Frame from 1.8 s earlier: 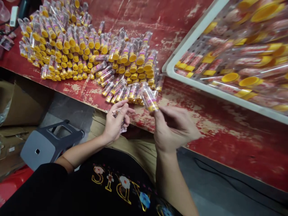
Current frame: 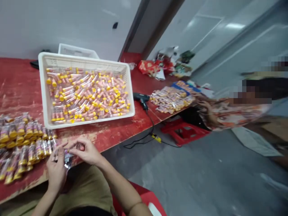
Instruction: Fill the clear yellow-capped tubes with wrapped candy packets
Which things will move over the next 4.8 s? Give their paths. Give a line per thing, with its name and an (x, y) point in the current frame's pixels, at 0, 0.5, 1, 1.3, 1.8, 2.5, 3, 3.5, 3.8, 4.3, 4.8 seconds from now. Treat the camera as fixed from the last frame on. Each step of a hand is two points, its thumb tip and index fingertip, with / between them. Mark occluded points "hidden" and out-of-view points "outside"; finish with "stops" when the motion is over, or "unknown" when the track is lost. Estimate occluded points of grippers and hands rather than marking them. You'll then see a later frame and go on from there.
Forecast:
bunch of printed plastic wrappers: (66, 159) (73, 165) (81, 161) (80, 160) (80, 162) (85, 152) (82, 157) (84, 163) (83, 161) (83, 157) (71, 160)
clear yellow-capped tube: (79, 146) (93, 144) (97, 146) (91, 144) (94, 149) (110, 145) (101, 143) (93, 142) (93, 140) (97, 141) (88, 145)
left hand: (66, 147)/(65, 146) (76, 147)/(72, 144) (87, 142)/(83, 143) (84, 141)/(81, 143) (89, 143)/(84, 145) (84, 127)/(83, 133) (82, 134)/(85, 138) (93, 141)/(91, 136) (95, 144)/(88, 134) (94, 146)/(92, 132) (84, 154)/(79, 135)
right hand: (64, 150)/(68, 149) (84, 142)/(89, 135) (86, 142)/(89, 138) (84, 142)/(86, 137) (87, 146)/(88, 142) (102, 146)/(108, 139) (101, 150)/(98, 141) (102, 152)/(94, 141) (99, 149)/(93, 141) (98, 146)/(98, 142) (87, 152)/(88, 149)

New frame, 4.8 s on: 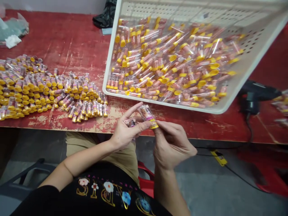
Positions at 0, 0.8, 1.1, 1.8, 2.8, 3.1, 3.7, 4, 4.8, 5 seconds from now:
bunch of printed plastic wrappers: (130, 124) (82, 141) (97, 131) (117, 126) (115, 133) (113, 133) (88, 140) (85, 137) (110, 125) (115, 124)
clear yellow-capped tube: (149, 117) (103, 112) hidden hidden hidden hidden hidden hidden hidden hidden
clear yellow-capped tube: hidden hidden hidden (137, 119) (125, 122) (123, 122) (92, 107) hidden hidden hidden
clear yellow-capped tube: hidden hidden hidden hidden hidden hidden hidden hidden (124, 120) (130, 121)
left hand: (157, 124)/(144, 102) (77, 125)/(77, 121) (93, 111)/(98, 115) (121, 106)/(116, 115) (122, 115)/(120, 110) (121, 116)/(117, 111) (84, 126)/(82, 124) (81, 121)/(83, 122) (114, 113)/(111, 115) (119, 114)/(114, 117)
right hand: (151, 123)/(158, 120) (110, 103)/(107, 99) (118, 91)/(126, 94) (130, 114)/(128, 118) (130, 131)/(133, 121) (129, 131)/(132, 122) (95, 114)/(92, 108) (116, 93)/(114, 93) (119, 117)/(120, 111) (117, 117)/(120, 114)

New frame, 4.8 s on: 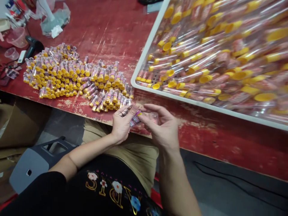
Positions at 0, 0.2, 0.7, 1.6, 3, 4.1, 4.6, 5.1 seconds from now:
bunch of printed plastic wrappers: (132, 118) (139, 119) (139, 121) (142, 125) (193, 135) (112, 125) (134, 117) (152, 124)
clear yellow-capped tube: (152, 117) (160, 119) (167, 126) (165, 129) (235, 125) (123, 104) hidden hidden
clear yellow-capped tube: hidden hidden hidden hidden hidden hidden (166, 113) (177, 116)
left hand: (141, 105)/(136, 108) (148, 107)/(139, 111) (146, 99)/(139, 109) (171, 115)/(155, 119) (262, 123)/(218, 134) (116, 108)/(118, 115) (146, 102)/(135, 105) (167, 102)/(155, 106)
right hand: (146, 113)/(149, 106) (144, 111)/(148, 110) (154, 122)/(166, 117) (164, 141)/(178, 122) (230, 135)/(249, 135) (161, 85)/(159, 81) (147, 113)/(146, 110) (162, 109)/(158, 107)

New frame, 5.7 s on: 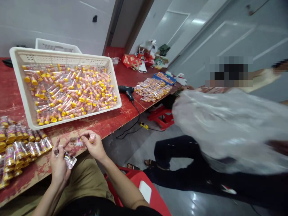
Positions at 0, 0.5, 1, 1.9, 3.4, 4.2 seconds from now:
bunch of printed plastic wrappers: (69, 160) (81, 173) (82, 186) (73, 178) (55, 181) (53, 187)
clear yellow-capped tube: (92, 138) (100, 152) (105, 163) (98, 169) (55, 163) (55, 153)
left hand: (65, 141)/(63, 141) (85, 150)/(79, 157) (87, 162)/(81, 165) (65, 153)/(67, 160) (57, 158)/(62, 163) (49, 163)/(55, 164)
right hand: (81, 135)/(81, 136) (85, 147)/(85, 145) (86, 161)/(89, 155) (96, 166)/(99, 154) (73, 166)/(68, 155) (64, 152)/(64, 148)

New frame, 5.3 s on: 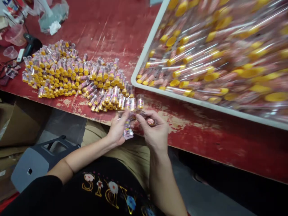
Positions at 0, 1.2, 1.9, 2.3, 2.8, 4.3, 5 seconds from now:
bunch of printed plastic wrappers: (128, 128) (131, 125) (131, 129) (131, 132) (131, 132) (133, 130) (133, 130)
clear yellow-capped tube: (150, 121) (155, 119) (160, 127) (159, 128) (157, 137) (150, 128) (150, 127)
left hand: (133, 107)/(130, 113) (139, 96)/(129, 111) (141, 103)/(132, 112) (146, 108)/(136, 116) (147, 113)/(138, 117) (150, 121)/(140, 128) (151, 123)/(147, 115)
right hand: (135, 114)/(138, 115) (150, 123)/(153, 111) (155, 127)/(159, 122) (154, 128)/(159, 122) (153, 127)/(151, 126) (146, 138)/(154, 129) (152, 136)/(155, 132)

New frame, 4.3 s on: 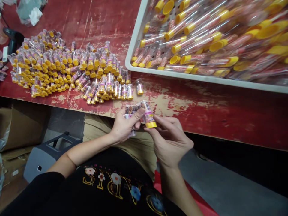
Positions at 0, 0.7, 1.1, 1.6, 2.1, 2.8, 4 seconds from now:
bunch of printed plastic wrappers: (131, 119) (131, 119) (121, 120) (122, 118) (130, 121) (134, 124) (135, 129)
clear yellow-capped tube: (148, 115) (149, 113) (136, 88) (135, 86) stops
clear yellow-capped tube: hidden hidden hidden (200, 21) (165, 111) (164, 116) (160, 117)
left hand: (148, 106)/(139, 116) (150, 109)/(146, 101) (123, 101)/(124, 104) (127, 96)/(125, 102) (132, 97)/(131, 102) (145, 98)/(135, 106) (150, 103)/(142, 109)
right hand: (145, 125)/(154, 115) (152, 123)/(155, 118) (142, 92)/(142, 85) (179, 41)/(183, 39) (145, 107)/(147, 106) (162, 120)/(167, 111) (163, 127)/(173, 122)

